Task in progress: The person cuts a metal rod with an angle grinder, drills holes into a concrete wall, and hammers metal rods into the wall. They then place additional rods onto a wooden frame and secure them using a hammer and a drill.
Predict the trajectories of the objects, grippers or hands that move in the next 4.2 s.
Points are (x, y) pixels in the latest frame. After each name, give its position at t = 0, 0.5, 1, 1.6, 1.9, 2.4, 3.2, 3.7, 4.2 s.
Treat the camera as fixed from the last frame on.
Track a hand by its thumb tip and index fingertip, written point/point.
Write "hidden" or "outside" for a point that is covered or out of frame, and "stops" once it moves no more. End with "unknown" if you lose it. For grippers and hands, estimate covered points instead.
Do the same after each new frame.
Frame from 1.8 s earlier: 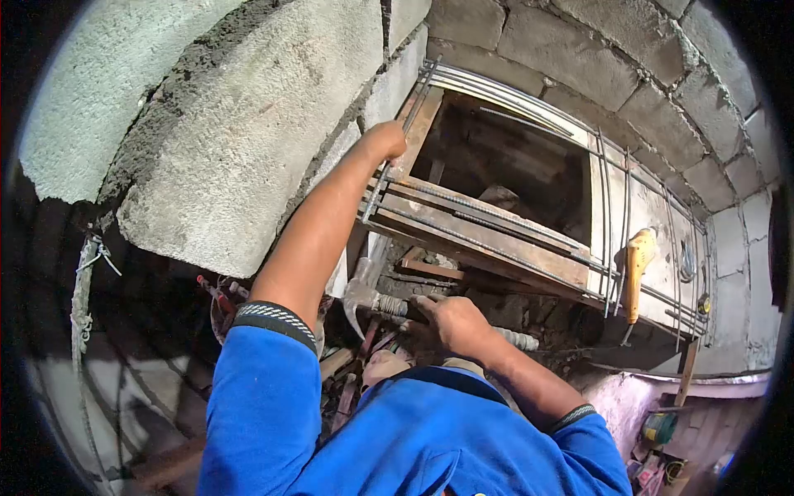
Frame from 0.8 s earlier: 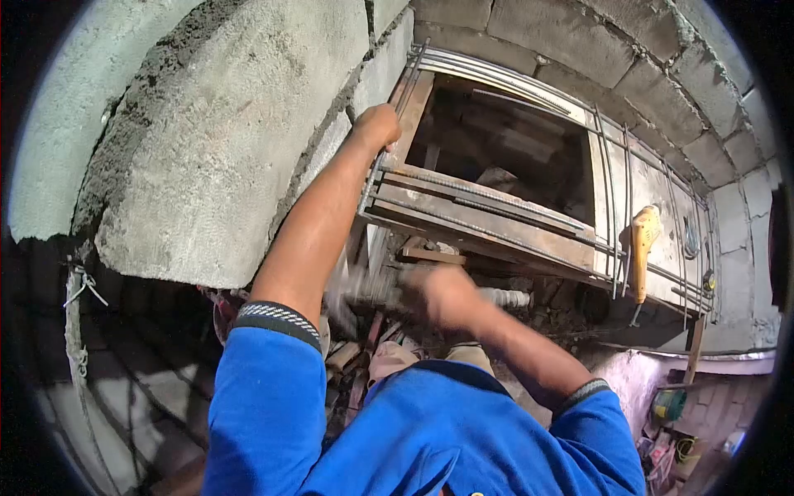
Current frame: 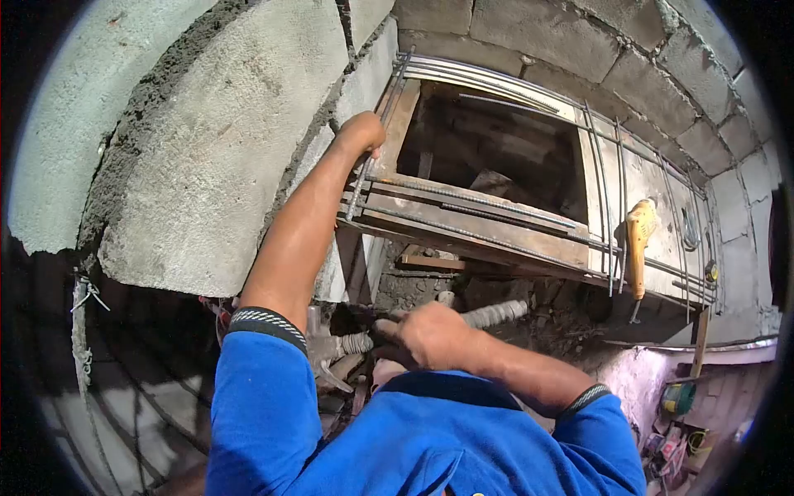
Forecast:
claw hammer with wrapped handle: (387, 336) (404, 268) (411, 277) (508, 245) (585, 237) (679, 258) (663, 245) (666, 245) (670, 253)
short steel rebar rod: (376, 131) (374, 132) (374, 133) (362, 140) (362, 132) (361, 118) (402, 110) (562, 180) (612, 190)
left hand: (381, 138)/(370, 147) (379, 137)/(368, 148) (379, 139)/(369, 144) (383, 134)/(373, 143) (382, 131)/(376, 138) (380, 117)/(374, 124) (409, 142)/(400, 144) (571, 187)/(567, 187) (625, 205)/(620, 199)
right hand: (390, 340)/(394, 321) (401, 297)/(404, 282) (410, 296)/(424, 284) (537, 242)/(530, 237) (630, 232)/(617, 227) (683, 254)/(685, 260) (669, 238)/(674, 245) (670, 237)/(673, 235) (637, 265)/(647, 254)

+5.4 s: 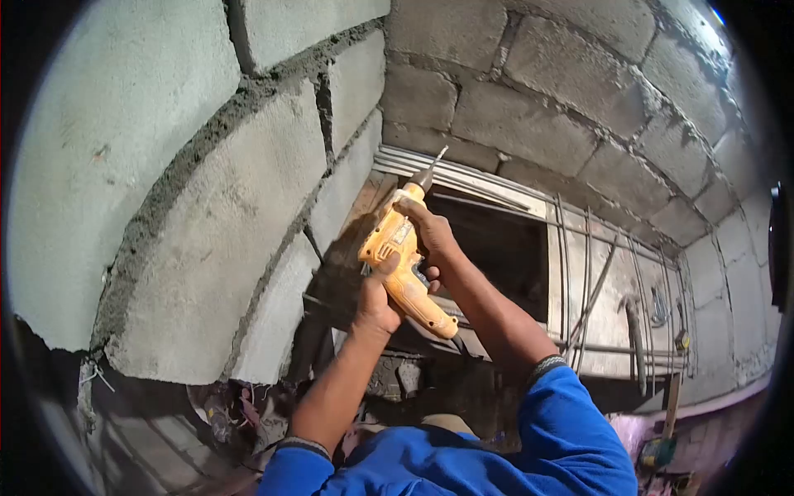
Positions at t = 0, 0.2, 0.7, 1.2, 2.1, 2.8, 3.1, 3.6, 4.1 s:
yellow electric drill: (395, 246) (388, 226) (377, 214) (377, 212) (384, 200) stops
left hand: (399, 266)/(414, 249) (400, 237)/(407, 233) (398, 213)/(400, 215) (397, 210)/(397, 210) (404, 194)/(406, 197) stops
right hand: (406, 201)/(397, 215) (389, 190)/(390, 206) (378, 178)/(379, 195) (375, 178)/(378, 196) (378, 165)/(379, 180) stops

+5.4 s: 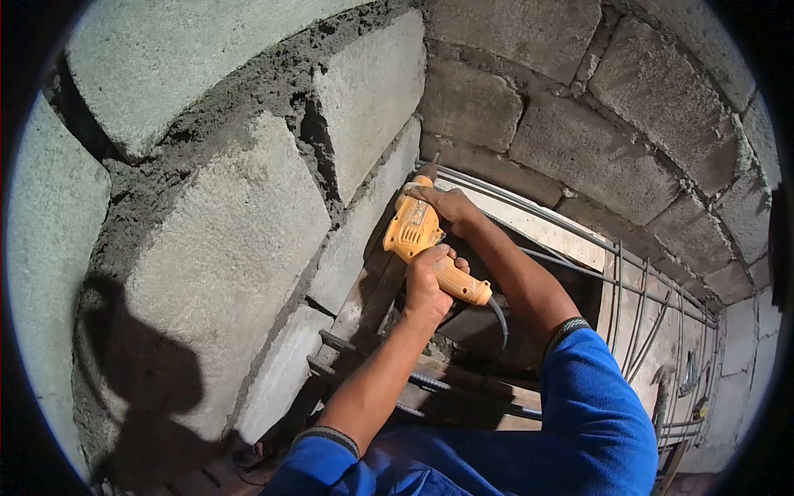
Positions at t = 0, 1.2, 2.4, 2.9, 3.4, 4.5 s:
yellow electric drill: (416, 229) (411, 223) (586, 396) (636, 425) (634, 404) (634, 402)
short steel rebar rod: (651, 335) (651, 335) (651, 335) (628, 368) (619, 337) (382, 265)
left hand: (444, 248)/(444, 249) (446, 238)/(443, 235) (510, 484)/(527, 447) (625, 404)/(624, 387) (605, 374)/(599, 372) (366, 319)/(358, 306)
right hand: (413, 189)/(419, 206) (416, 182)/(419, 199) (643, 372)/(623, 360) (664, 408)/(653, 409) (662, 380)/(649, 382) (661, 378)/(651, 386)

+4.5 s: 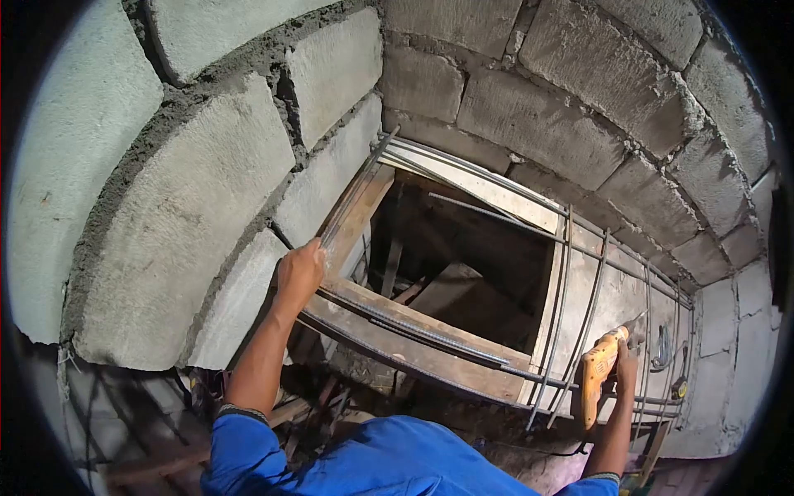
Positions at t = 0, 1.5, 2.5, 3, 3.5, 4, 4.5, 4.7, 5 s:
claw hammer with wrapped handle: hidden (588, 439) (294, 411) (310, 376) (307, 379) (311, 389) (344, 420) (352, 424) (322, 421)
short steel rebar rod: (341, 213) (332, 225) (324, 230) (329, 228) (328, 228) (331, 226) (332, 223) (329, 224) (326, 231)
left hand: (322, 252)/(317, 242) (320, 246)/(320, 238) (317, 245)/(321, 242) (325, 244)/(322, 235) (322, 242)/(323, 234) (327, 236)/(325, 229) (332, 238)/(326, 231) (336, 234)/(328, 229) (336, 241)/(326, 228)
right hand: (625, 340)/(616, 351) (585, 431)/(594, 413) (289, 416)/(302, 401) (297, 390)/(315, 382) (295, 389)/(314, 383) (299, 396)/(319, 389) (333, 427)/(347, 424) (343, 430)/(359, 428) (310, 432)/(324, 422)

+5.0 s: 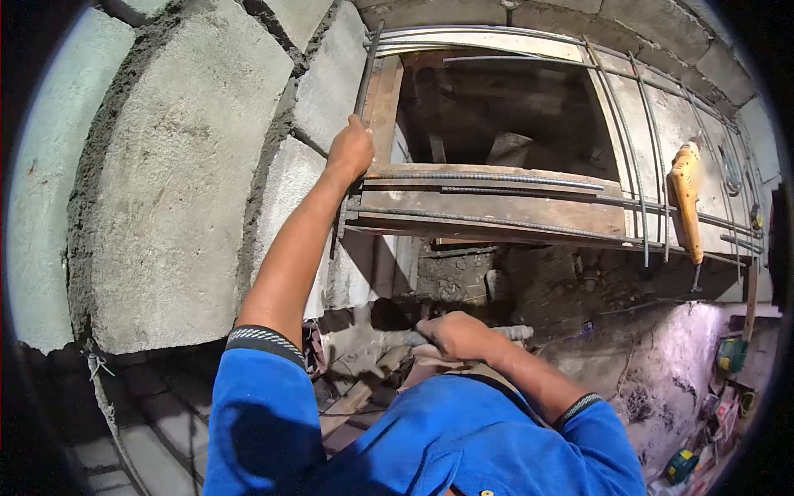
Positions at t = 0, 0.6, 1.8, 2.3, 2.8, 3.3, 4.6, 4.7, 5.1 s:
claw hammer with wrapped handle: (428, 336) (398, 327) (395, 337) (398, 278) (398, 302) (499, 256) (438, 267) (442, 281) (393, 381)
left hand: (370, 133)/(354, 125) (365, 133)/(349, 112) (368, 130)/(353, 117) (367, 127)/(352, 114) (367, 126)/(353, 113) (387, 160)/(358, 136) outside outside/(121, 495) (146, 479)/(126, 471)
right hand: (419, 353)/(431, 336) (395, 326)/(401, 307) (393, 349)/(395, 334) (390, 311)/(399, 296) (391, 314)/(405, 302) (511, 287)/(508, 283) (456, 287)/(466, 256) (460, 302)/(472, 275) (413, 388)/(410, 365)

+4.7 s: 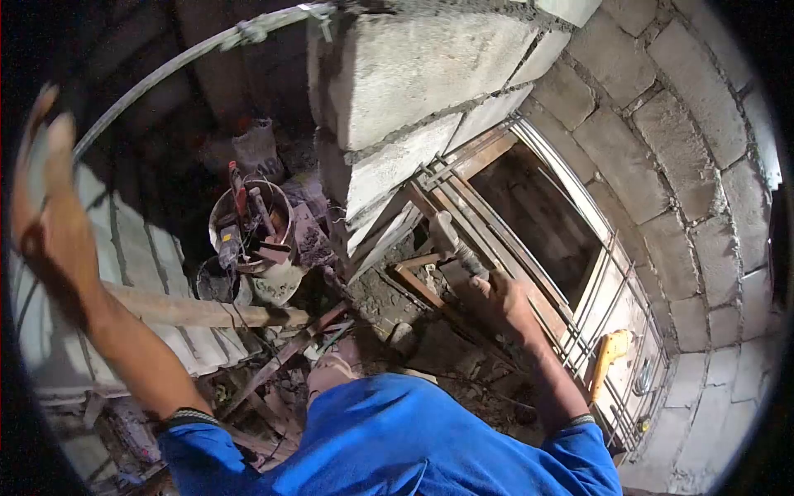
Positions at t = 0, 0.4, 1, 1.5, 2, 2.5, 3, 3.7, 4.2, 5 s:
claw hammer with wrapped handle: (471, 265) (401, 298) (406, 303) (448, 309) (418, 313) (411, 289) (455, 248) (426, 319) (439, 336) (463, 350)
short steel rebar rod: (462, 149) (462, 149) (462, 149) (468, 148) (470, 159) (470, 157) (472, 161) (469, 159) (457, 148) (469, 144)
left hand: (64, 129)/(55, 99) (110, 131)/(98, 98) (94, 144)/(86, 102) (461, 174)/(456, 170) (454, 174)/(452, 170) (452, 174)/(451, 170) (452, 174)/(451, 170) (463, 171)/(460, 163) (479, 157)/(483, 142) (500, 154)/(493, 154)
right hand: (476, 283)/(488, 277) (416, 312)/(431, 293) (424, 316)/(437, 298) (467, 333)/(472, 308) (445, 331)/(432, 295) (425, 306)/(428, 289) (446, 275)/(453, 262) (419, 323)/(433, 327) (434, 338)/(443, 349) (458, 352)/(460, 363)

